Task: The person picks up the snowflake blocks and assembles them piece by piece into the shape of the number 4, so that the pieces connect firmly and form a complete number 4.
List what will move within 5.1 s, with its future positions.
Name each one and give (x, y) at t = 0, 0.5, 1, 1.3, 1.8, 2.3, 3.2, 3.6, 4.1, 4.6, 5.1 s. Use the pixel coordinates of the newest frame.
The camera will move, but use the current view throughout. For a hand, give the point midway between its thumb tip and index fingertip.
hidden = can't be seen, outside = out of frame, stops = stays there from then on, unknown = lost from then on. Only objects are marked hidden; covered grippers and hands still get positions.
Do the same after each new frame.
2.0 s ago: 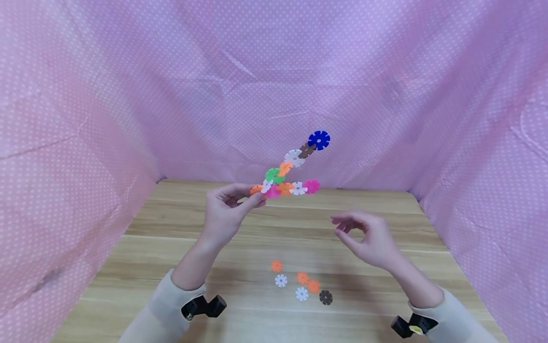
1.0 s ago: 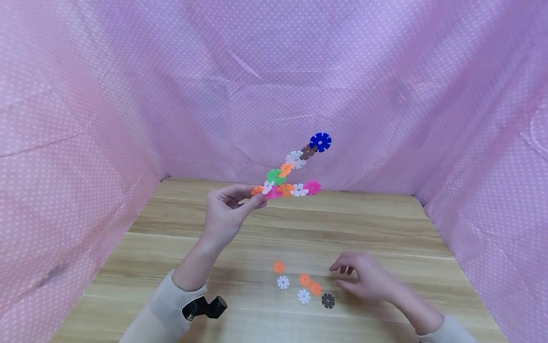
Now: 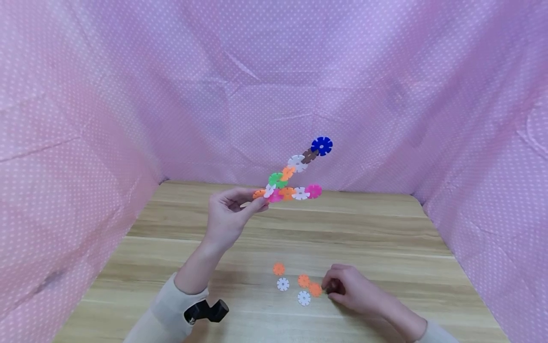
multicolored snowflake block assembly: (288, 193) (290, 195) (291, 195) (293, 195) (294, 191) (299, 190) (302, 200) (303, 204) (305, 199) (296, 194) (293, 191)
brown snowflake block: (328, 288) (340, 246) (344, 207) (337, 195) (331, 186) (335, 187) (340, 200) (339, 203) (342, 199) (336, 193) (334, 189)
left hand: (262, 199) (264, 200) (265, 199) (267, 199) (270, 194) (273, 194) (276, 204) (277, 208) (278, 204) (270, 198) (268, 197)
right hand: (325, 296) (337, 248) (347, 211) (344, 202) (337, 193) (338, 193) (342, 207) (342, 210) (345, 205) (347, 202) (335, 225)

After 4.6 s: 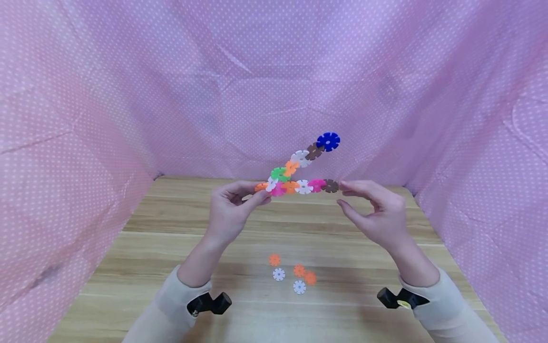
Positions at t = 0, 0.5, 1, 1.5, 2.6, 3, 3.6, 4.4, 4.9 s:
orange snowflake block: (310, 278) (310, 278) (310, 278) (310, 278) (319, 261) (334, 226) (349, 192) (346, 185) (346, 187)
right hand: (341, 196) (330, 219) (316, 243) (308, 273) (315, 262) (333, 227) (352, 190) (348, 184) (349, 186)

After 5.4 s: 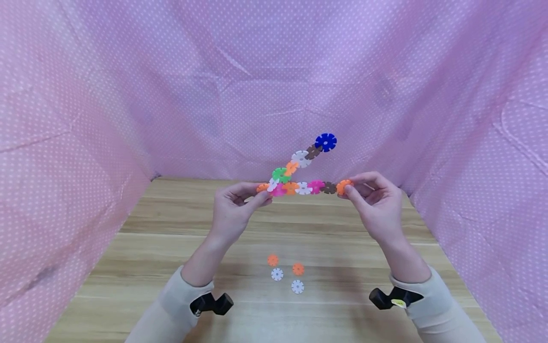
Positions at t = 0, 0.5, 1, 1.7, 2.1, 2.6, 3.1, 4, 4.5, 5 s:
multicolored snowflake block assembly: (291, 189) (291, 189) (291, 191) (292, 201) (289, 202) (284, 198) (284, 199) (281, 204) (281, 204) (287, 205)
brown snowflake block: (330, 188) (330, 187) (330, 189) (326, 189) (324, 191) (319, 190) (318, 192) (312, 190) (312, 193) (317, 188)
orange snowflake block: (344, 189) (344, 187) (343, 189) (339, 185) (335, 185) (330, 188) (329, 189) (323, 184) (322, 187) (326, 179)
left hand: (266, 193) (266, 194) (267, 196) (283, 199) (290, 206) (285, 203) (285, 205) (294, 206) stops
right hand: (347, 186) (346, 186) (346, 188) (341, 184) (337, 185) (332, 189) (333, 189) (324, 184) (323, 188) (325, 180)

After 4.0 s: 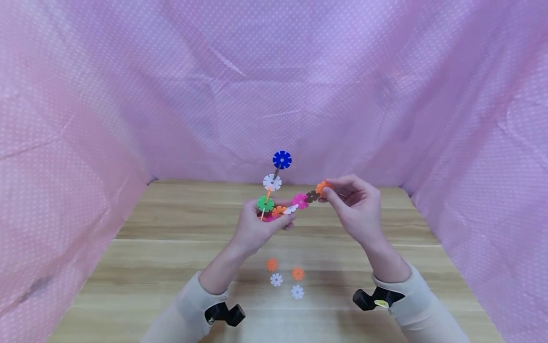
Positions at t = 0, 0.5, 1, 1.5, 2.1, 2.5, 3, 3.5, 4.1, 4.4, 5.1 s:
multicolored snowflake block assembly: (279, 212) (279, 212) (286, 212) (291, 227) (276, 214) (272, 213) (272, 215) (271, 216) (273, 219) (278, 219) (285, 221)
brown snowflake block: (312, 196) (312, 199) (316, 194) (307, 201) (283, 183) (279, 181) (278, 182) (275, 182) (279, 184) (283, 184) (292, 186)
orange snowflake block: (323, 190) (322, 193) (326, 185) (311, 190) (286, 172) (281, 169) (280, 171) (278, 170) (280, 172) (285, 172) (295, 175)
orange snowflake block: (298, 274) (298, 274) (298, 274) (298, 274) (298, 274) (298, 274) (298, 273) (309, 244) (319, 200) (310, 198) (299, 202)
left hand: (293, 213) (293, 213) (297, 213) (297, 213) (276, 198) (272, 196) (271, 197) (269, 197) (271, 198) (276, 198) (285, 200)
right hand: (324, 190) (323, 195) (325, 185) (309, 187) (297, 243) (287, 278) (293, 279) (302, 248) (315, 201) (308, 200) (300, 204)

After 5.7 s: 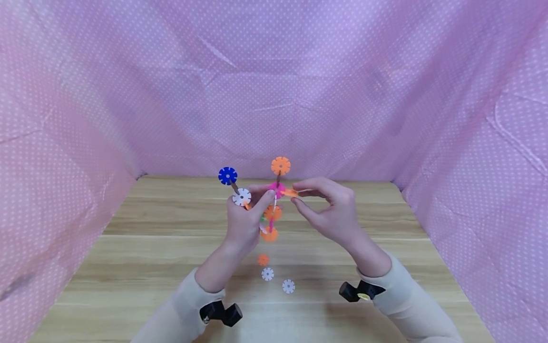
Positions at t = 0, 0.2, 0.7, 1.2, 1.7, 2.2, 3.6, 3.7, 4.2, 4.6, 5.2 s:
multicolored snowflake block assembly: (273, 213) (270, 211) (263, 209) (261, 210) (261, 211) (261, 212) (264, 212) (264, 212) (265, 212) (267, 212) (272, 212)
brown snowflake block: (278, 178) (275, 176) (267, 174) (266, 175) (266, 175) (267, 177) (270, 177) (270, 177) (272, 177) (274, 178) (279, 178)
orange snowflake block: (281, 166) (276, 164) (268, 162) (268, 162) (268, 163) (268, 163) (272, 164) (271, 163) (274, 164) (277, 165) (282, 166)
orange snowflake block: (290, 193) (287, 192) (280, 189) (278, 190) (278, 191) (279, 193) (282, 193) (282, 192) (284, 192) (286, 193) (290, 194)
white snowflake block: (289, 286) (289, 286) (289, 286) (289, 286) (289, 286) (288, 283) (310, 211) (312, 206) (308, 195) (303, 195) (302, 197)
left hand: (271, 192) (266, 190) (260, 187) (258, 188) (258, 189) (258, 190) (263, 190) (262, 190) (264, 189) (265, 191) (270, 193)
right hand: (292, 196) (296, 200) (297, 219) (296, 244) (286, 277) (285, 286) (305, 214) (307, 207) (308, 194) (303, 193) (302, 195)

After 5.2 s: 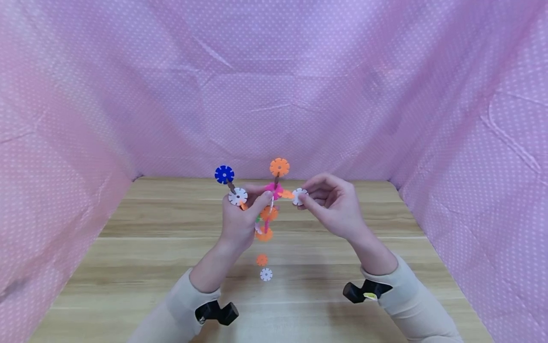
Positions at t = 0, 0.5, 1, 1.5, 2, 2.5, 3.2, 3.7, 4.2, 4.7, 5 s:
multicolored snowflake block assembly: (270, 213) (269, 214) (270, 214) (269, 210) (268, 188) (267, 183) (255, 187) (245, 186) (249, 189) (251, 189) (253, 190)
brown snowflake block: (277, 179) (276, 180) (281, 183) (289, 184) (304, 169) (307, 173) (297, 184) (287, 183) (290, 188) (293, 191) (294, 191)
orange snowflake block: (279, 167) (277, 168) (286, 171) (296, 173) (317, 162) (321, 169) (311, 182) (301, 182) (303, 187) (307, 190) (307, 191)
orange snowflake block: (288, 194) (286, 196) (289, 199) (292, 199) (298, 184) (296, 188) (283, 194) (274, 194) (276, 198) stops
white snowflake block: (300, 197) (298, 197) (298, 201) (299, 202) (300, 194) (297, 200) (284, 204) (274, 203) (276, 206) (279, 209) (280, 209)
orange snowflake block: (262, 260) (262, 260) (262, 260) (262, 260) (262, 260) (262, 260) (262, 260) (262, 260) (261, 262) (268, 258) (275, 253)
left hand: (268, 194) (268, 195) (271, 195) (268, 193) (265, 187) (288, 190) (275, 187) (262, 181) (264, 185) (267, 187) (269, 188)
right hand: (299, 196) (298, 197) (295, 199) (298, 202) (304, 193) (298, 197) (284, 209) (273, 227) (256, 263) (261, 264) (268, 259)

